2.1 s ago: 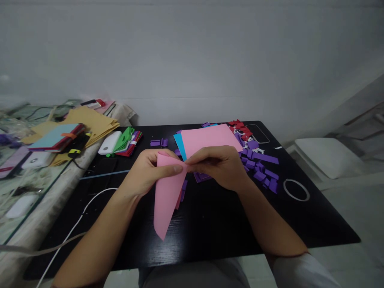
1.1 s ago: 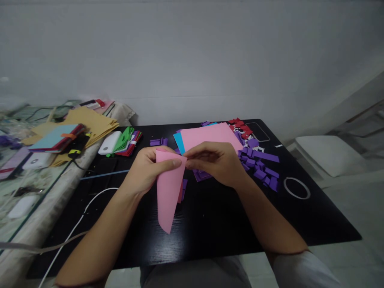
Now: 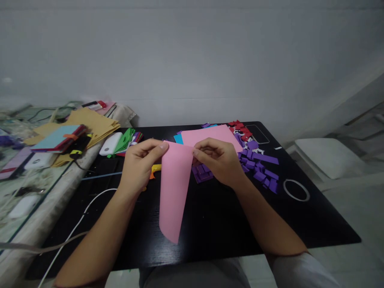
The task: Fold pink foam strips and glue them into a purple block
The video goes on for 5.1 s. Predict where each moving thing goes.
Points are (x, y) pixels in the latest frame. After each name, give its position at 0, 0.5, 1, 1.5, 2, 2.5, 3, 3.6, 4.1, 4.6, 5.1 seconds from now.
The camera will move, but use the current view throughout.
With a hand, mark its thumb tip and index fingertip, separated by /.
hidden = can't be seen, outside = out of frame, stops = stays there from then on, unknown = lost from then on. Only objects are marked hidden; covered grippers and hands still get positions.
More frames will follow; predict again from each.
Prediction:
folded pink sheet: (175, 189) (176, 189) (181, 189) (189, 174) (173, 168) (191, 172) (197, 192) (200, 194) (202, 193) stops
left hand: (169, 144)/(169, 149) (167, 143)/(168, 149) (179, 151)/(177, 156) (187, 167)/(181, 172) (167, 149)/(161, 151) (177, 153)/(172, 151) (184, 160)/(181, 152) (183, 166)/(185, 156) (183, 167)/(185, 161) stops
right hand: (188, 154)/(193, 153) (188, 153)/(193, 151) (192, 151)/(195, 150) (206, 138)/(206, 141) (201, 178)/(203, 174) (185, 168)/(187, 155) (186, 156)/(189, 151) (185, 161)/(189, 155) (182, 164)/(187, 159) stops

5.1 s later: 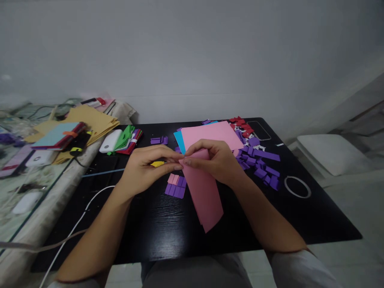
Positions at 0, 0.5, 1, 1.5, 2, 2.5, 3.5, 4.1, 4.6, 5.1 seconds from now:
folded pink sheet: (203, 190) (202, 188) (196, 176) (192, 169) (191, 183) (186, 172) (192, 209) (182, 216) (186, 243) (187, 241)
left hand: (181, 166)/(185, 160) (177, 160)/(179, 156) (175, 154)/(172, 159) (172, 150)/(169, 155) (179, 153)/(179, 151) (163, 140)/(162, 145) (164, 191)/(162, 198) (174, 231)/(180, 212) (179, 261)/(185, 252) (177, 261)/(185, 253)
right hand: (181, 162)/(184, 157) (181, 161)/(186, 155) (191, 149)/(195, 143) (191, 148)/(191, 147) (181, 159)/(182, 160) (186, 159)/(187, 161) (224, 195)/(225, 201) (190, 239)/(183, 220) (200, 262)/(194, 263) (197, 258)/(192, 258)

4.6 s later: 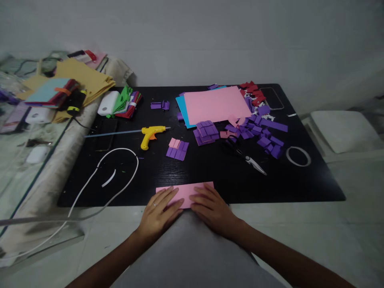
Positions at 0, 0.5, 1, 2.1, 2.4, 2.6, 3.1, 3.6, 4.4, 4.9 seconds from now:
folded pink sheet: (185, 195) (185, 194) (186, 194) (185, 191) (183, 192) (183, 192) (183, 199) (156, 160) (173, 168) (178, 169)
left hand: (178, 207)/(183, 201) (176, 207)/(183, 202) (181, 208)/(181, 202) (184, 203)/(180, 181) (161, 199)/(159, 181) (161, 196)/(158, 179) (164, 200)/(173, 192) (158, 172)/(159, 169) (168, 179)/(172, 180) (168, 156)/(171, 165)
right hand: (196, 208)/(190, 209) (193, 206)/(189, 205) (194, 206)/(194, 197) (199, 196)/(193, 187) (199, 196)/(194, 187) (197, 191)/(193, 187) (215, 166)/(212, 162) (202, 190)/(201, 191) (190, 159)/(191, 158) (186, 151)/(189, 154)

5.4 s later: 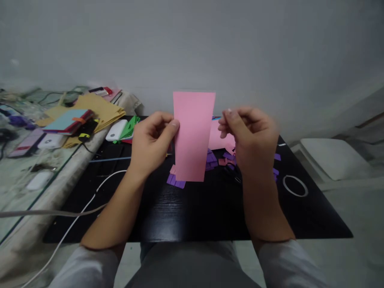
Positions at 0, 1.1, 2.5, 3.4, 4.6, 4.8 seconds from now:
folded pink sheet: (193, 136) (188, 140) (202, 148) (204, 150) (191, 154) (191, 149)
left hand: (176, 123)/(177, 129) (176, 131)/(177, 136) (194, 151)/(199, 152) (196, 152)/(197, 154) (180, 131)/(180, 125) (186, 134)/(180, 127)
right hand: (223, 110)/(221, 117) (202, 133)/(213, 177) (174, 152)/(161, 183) (184, 152)/(169, 186) (204, 127)/(206, 130) (201, 130)/(204, 131)

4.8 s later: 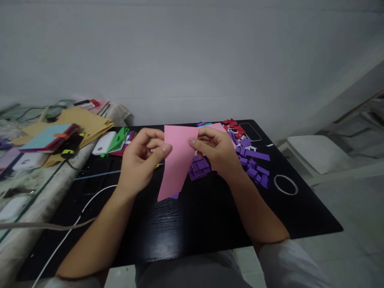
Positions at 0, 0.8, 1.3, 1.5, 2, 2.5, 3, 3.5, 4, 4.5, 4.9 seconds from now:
folded pink sheet: (178, 160) (169, 158) (166, 173) (165, 174) (165, 178) (166, 178) (166, 182) (167, 184) (166, 181) (169, 175) (170, 171)
left hand: (171, 145)/(165, 138) (186, 158)/(168, 135) (167, 148)/(164, 134) (170, 150)/(169, 143) (169, 149)/(167, 144) (169, 149)/(168, 144) (170, 149)/(167, 145) (166, 145)/(166, 147) (169, 145)/(168, 148) (176, 149)/(174, 149) (180, 153)/(178, 152)
right hand: (186, 140)/(190, 140) (175, 145)/(185, 143) (176, 152)/(173, 152) (174, 153)/(172, 148) (172, 151)/(177, 149) (175, 151)/(177, 149) (174, 151)/(177, 149) (178, 147)/(179, 146) (179, 146)/(180, 145) (181, 143)/(183, 143) (182, 139)/(186, 141)

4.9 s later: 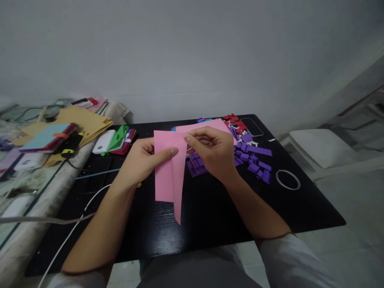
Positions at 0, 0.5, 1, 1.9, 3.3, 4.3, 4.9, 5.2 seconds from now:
folded pink sheet: (170, 169) (188, 146) (174, 112) (191, 173) (196, 194) (196, 186) (190, 172) (190, 171)
left hand: (179, 150)/(178, 149) (188, 164)/(188, 155) (157, 133)/(149, 126) (182, 168)/(180, 149) (177, 154)/(178, 142) (176, 149)/(177, 143) (179, 151)/(176, 154) (174, 147)/(172, 150)
right hand: (181, 136)/(185, 137) (211, 114)/(212, 116) (215, 113)/(216, 116) (174, 164)/(177, 138) (178, 151)/(181, 143) (178, 153)/(184, 138) (177, 146)/(184, 139) (176, 142)/(182, 138)

